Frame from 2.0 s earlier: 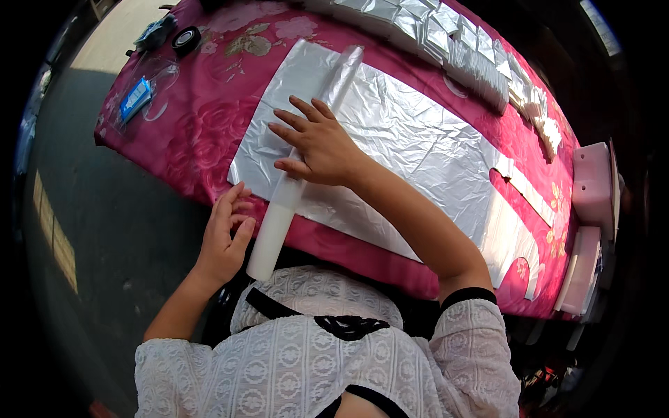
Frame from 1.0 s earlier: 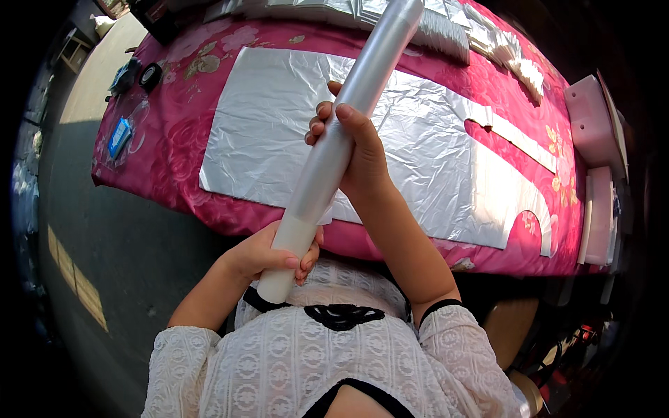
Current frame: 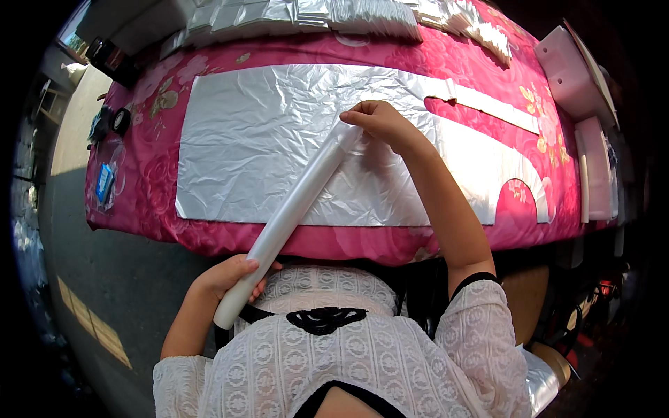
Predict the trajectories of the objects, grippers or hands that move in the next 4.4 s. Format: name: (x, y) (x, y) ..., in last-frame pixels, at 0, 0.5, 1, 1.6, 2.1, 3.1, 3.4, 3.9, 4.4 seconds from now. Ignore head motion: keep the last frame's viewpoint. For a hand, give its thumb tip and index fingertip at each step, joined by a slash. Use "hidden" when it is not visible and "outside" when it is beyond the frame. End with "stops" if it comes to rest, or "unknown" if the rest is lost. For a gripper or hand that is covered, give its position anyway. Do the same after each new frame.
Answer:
white plastic tube: (282, 223) (288, 222) (290, 226) (334, 168) (353, 164) (344, 85) stops
thin white plastic bag: (305, 191) (327, 172) (360, 150) (344, 140) (345, 139) (345, 139) (336, 161) (338, 167) (338, 134)
left hand: (257, 262)/(277, 270) (261, 277)/(277, 274) (243, 251)/(248, 224) (341, 256)/(348, 202) (340, 262)/(348, 207) (326, 260)/(340, 235) (315, 258)/(320, 248) (321, 255)/(331, 184) (311, 157)/(297, 123)
right hand: (343, 118)/(347, 122) (377, 104)/(379, 108) (404, 82)/(405, 86) (359, 80)/(360, 83) (383, 176)/(368, 149) (369, 89)/(354, 71) (358, 204)/(331, 188) (352, 196)/(336, 179) (349, 153)/(353, 166)

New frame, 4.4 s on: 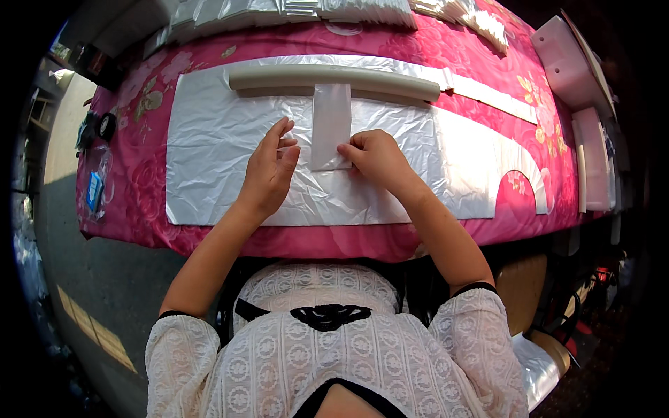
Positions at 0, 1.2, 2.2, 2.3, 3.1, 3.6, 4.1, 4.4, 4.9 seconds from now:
thin white plastic bag: (331, 127) (335, 172) (334, 146) (339, 146) (324, 145) (300, 258) (435, 26) (418, 28) (428, 24)
left hand: (304, 155)/(288, 119) (315, 203)/(334, 177) (334, 163)/(319, 113) (350, 175)/(330, 119) (275, 250)/(287, 247) (274, 265)/(274, 258) (281, 225)/(283, 199) (285, 225)/(284, 193) (330, 213)/(329, 175)
right hand: (343, 148)/(348, 160) (357, 185)/(341, 177) (347, 150)/(352, 163) (347, 151)/(352, 161) (288, 174)/(291, 134) (300, 240)/(300, 234) (447, 35)/(444, 36) (428, 33)/(436, 38) (404, 145)/(406, 110)

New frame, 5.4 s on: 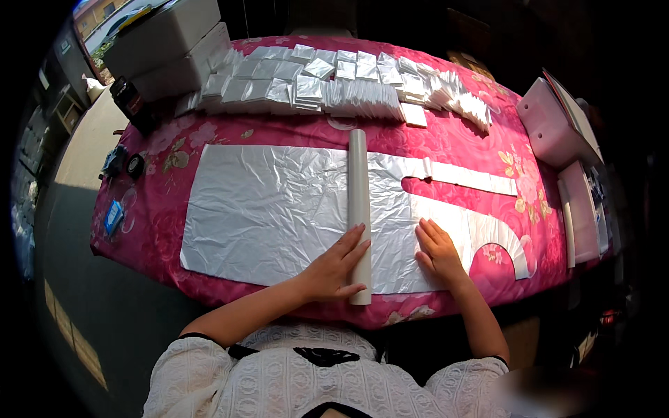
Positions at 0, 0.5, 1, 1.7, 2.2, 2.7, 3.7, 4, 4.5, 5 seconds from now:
white plastic tube: (360, 214) (380, 225) (389, 232) (387, 236) (391, 247) (391, 247) (397, 246) (385, 243) (277, 232) (226, 218)
thin white plastic bag: (334, 214) (351, 221) (356, 227) (316, 218) (318, 217) (320, 215) (309, 215) (298, 217) (235, 212) (227, 192)
left hand: (365, 286)/(368, 238) (385, 293)/(390, 252) (392, 279)/(393, 249) (225, 208)/(231, 190) (379, 249)/(381, 218) (378, 251)/(380, 219) (384, 253)/(383, 217) (353, 232)/(352, 191) (198, 246)/(201, 223) (221, 295)/(188, 260)
right hand: (420, 255)/(420, 230) (507, 237)/(510, 232) (445, 244)/(450, 245) (379, 318)/(393, 315) (386, 321)/(394, 321) (424, 156)/(415, 162) (377, 248)/(376, 220) (382, 266)/(378, 232) (279, 268)/(265, 240) (198, 241)/(192, 220)

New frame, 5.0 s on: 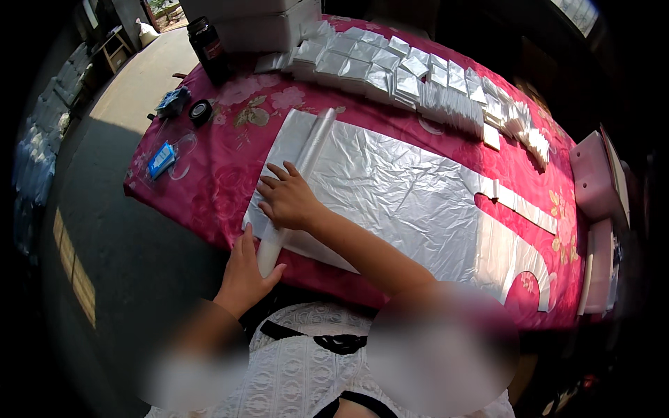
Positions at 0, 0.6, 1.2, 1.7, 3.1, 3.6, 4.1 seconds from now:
white plastic tube: (294, 188) (345, 197) (362, 228) (340, 263) (341, 280) (377, 255) (441, 176)
thin white plastic bag: (299, 162) (356, 166) (381, 199) (362, 240) (423, 225) (407, 229) (413, 215)
left hand: (278, 266)/(249, 223) (307, 280)/(344, 270) (350, 266)/(346, 258) (319, 291)/(320, 296) (274, 325)/(290, 321) (344, 263)/(362, 241) (372, 320)/(395, 280)
right hand: (264, 206)/(261, 182) (347, 172)/(343, 156) (358, 218)/(361, 206) (429, 193)/(433, 182) (480, 183)/(477, 187) (450, 176)/(448, 177) (442, 168)/(442, 167)

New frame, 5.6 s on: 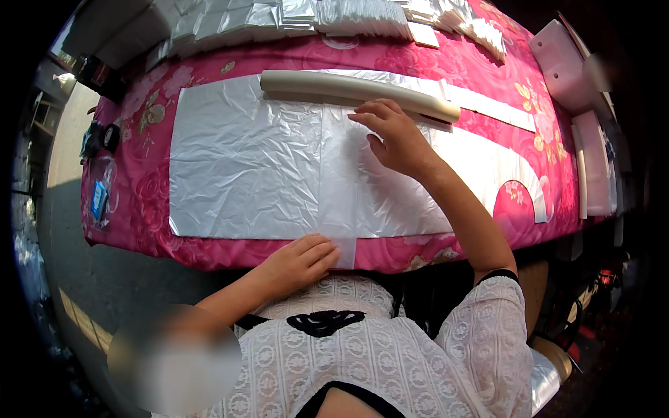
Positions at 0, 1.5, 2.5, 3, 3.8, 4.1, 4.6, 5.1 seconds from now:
thin white plastic bag: (339, 172) (341, 142) (343, 161) (354, 158) (331, 168) (266, 285) (405, 75) (431, 38)
left hand: (324, 271)/(337, 254) (337, 198)/(338, 155) (330, 167)/(313, 138) (358, 182)/(349, 133) (282, 255)/(291, 252) (272, 276)/(276, 273) (285, 250)/(288, 231) (298, 225)/(304, 211)
right hand: (374, 138)/(354, 116) (352, 171)/(353, 137) (359, 168)/(359, 176) (359, 158)/(361, 173) (299, 190)/(306, 149) (261, 282)/(253, 250) (420, 80)/(415, 80) (439, 43)/(448, 40)

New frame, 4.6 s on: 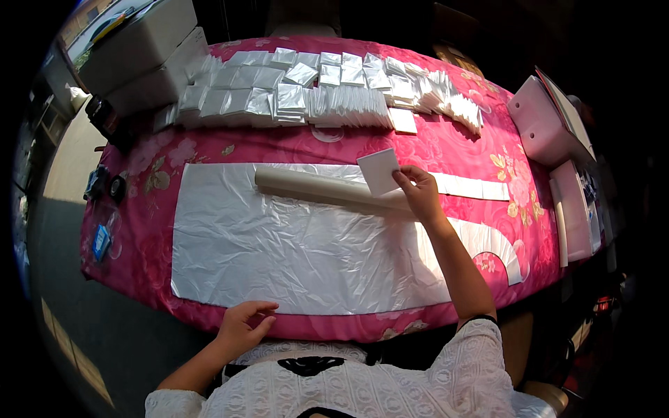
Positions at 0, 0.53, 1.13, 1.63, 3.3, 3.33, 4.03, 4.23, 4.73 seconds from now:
white plastic tube: (340, 191) (340, 191) (347, 251) (370, 265) (375, 262) (375, 263) stops
thin white plastic bag: (380, 172) (411, 122) stops
thin white plastic bag: (334, 235) (334, 235) (334, 235) (333, 231) (303, 236) (303, 236) (312, 243) stops
left hand: (273, 321)/(275, 306) (284, 302)/(290, 290) (346, 291)/(344, 245) (376, 307)/(377, 259) (219, 250)/(220, 249) (217, 249)/(219, 248) (338, 262)/(351, 235) (365, 271)/(368, 238) (363, 274)/(363, 239)
right hand: (395, 173)/(392, 172) (419, 125)/(428, 120) (368, 297)/(375, 268) (496, 247)/(499, 238) (369, 336)/(388, 327) (369, 336)/(386, 329) (374, 342)/(384, 340) (373, 342)/(383, 341) (388, 184)/(382, 203)

